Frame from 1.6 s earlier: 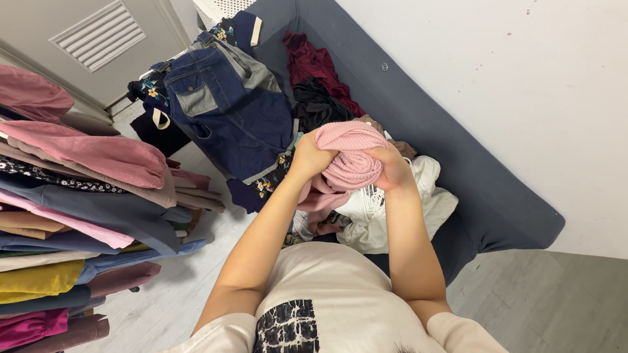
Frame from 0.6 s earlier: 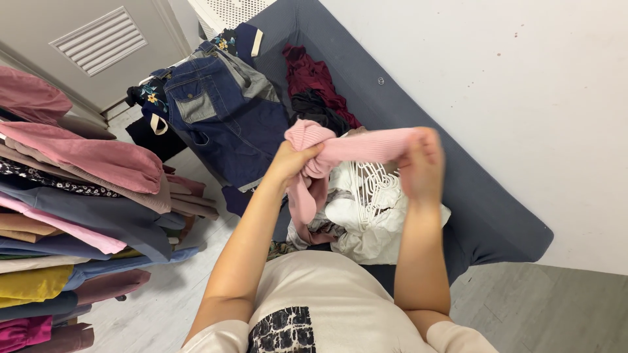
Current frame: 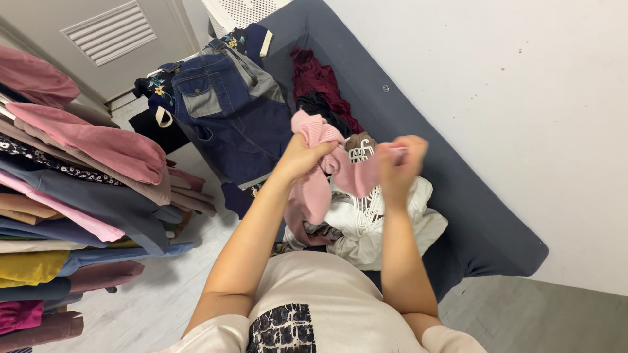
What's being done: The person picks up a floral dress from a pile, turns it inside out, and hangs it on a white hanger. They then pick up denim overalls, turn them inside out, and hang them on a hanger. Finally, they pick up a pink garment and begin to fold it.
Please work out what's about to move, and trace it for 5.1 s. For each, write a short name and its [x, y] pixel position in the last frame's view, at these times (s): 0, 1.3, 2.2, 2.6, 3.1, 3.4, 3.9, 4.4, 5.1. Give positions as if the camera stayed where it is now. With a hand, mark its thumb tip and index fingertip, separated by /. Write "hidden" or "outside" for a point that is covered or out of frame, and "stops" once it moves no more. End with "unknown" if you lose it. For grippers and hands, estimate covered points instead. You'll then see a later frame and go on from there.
pink ribbed knit garment: [324, 167] [341, 166] [358, 167] [379, 152] [341, 155] [328, 167] [337, 160] [345, 170] [338, 164]
left hand: [335, 144]/[336, 139] [337, 123]/[344, 128] [337, 145]/[312, 129] [326, 172]/[318, 175] [315, 123]/[324, 115] [329, 120]/[340, 116] [335, 170]/[317, 121] [350, 167]/[332, 132] [340, 158]/[332, 136]
right hand: [382, 147]/[395, 144] [404, 146]/[410, 143] [423, 129]/[401, 125] [477, 141]/[440, 122] [370, 157]/[370, 149] [357, 156]/[368, 134] [369, 143]/[360, 135] [376, 140]/[372, 133] [367, 148]/[364, 139]

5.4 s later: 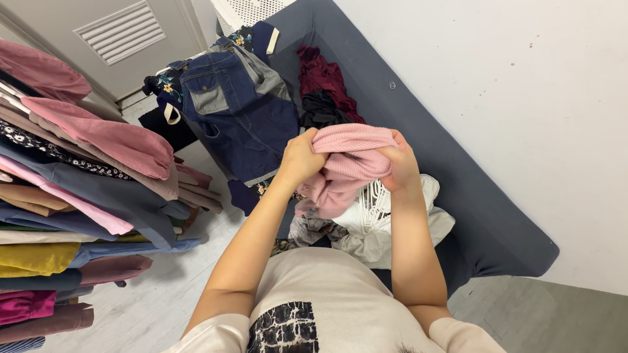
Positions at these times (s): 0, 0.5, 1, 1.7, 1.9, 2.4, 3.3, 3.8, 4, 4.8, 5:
pink ribbed knit garment: [348, 162] [340, 167] [347, 171] [330, 163] [330, 162] [335, 167] [351, 169] [344, 170] [339, 168] [342, 168] [348, 165]
left hand: [327, 149]/[320, 140] [345, 151]/[347, 139] [337, 161]/[333, 164] [329, 141]/[335, 132] [330, 140]/[333, 132] [349, 159]/[349, 151] [361, 161]/[348, 158] [325, 137]/[340, 137] [332, 136]/[349, 142] [346, 163]/[339, 160] [339, 147]/[339, 154]
right hand: [377, 142]/[377, 132] [365, 147]/[361, 139] [374, 147]/[374, 133] [355, 158]/[356, 151] [356, 169]/[346, 164] [351, 162]/[357, 144] [390, 137]/[376, 139] [365, 161]/[369, 144] [356, 159]/[359, 145] [384, 137]/[371, 135] [388, 135]/[371, 132]

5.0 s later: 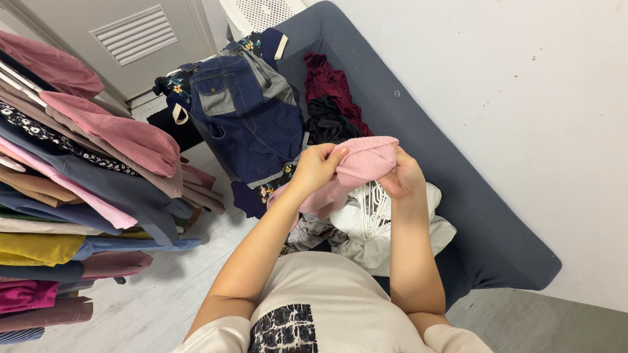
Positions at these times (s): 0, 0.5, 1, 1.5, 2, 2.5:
left hand: [345, 151]/[344, 158] [325, 132]/[341, 136] [344, 167]/[351, 164] [349, 143]/[330, 133] [341, 148]/[350, 147] [323, 129]/[355, 138]
right hand: [393, 140]/[377, 137] [372, 160]/[374, 150] [376, 154]/[379, 143] [396, 142]/[386, 142] [403, 143]/[386, 140] [356, 177]/[367, 143]

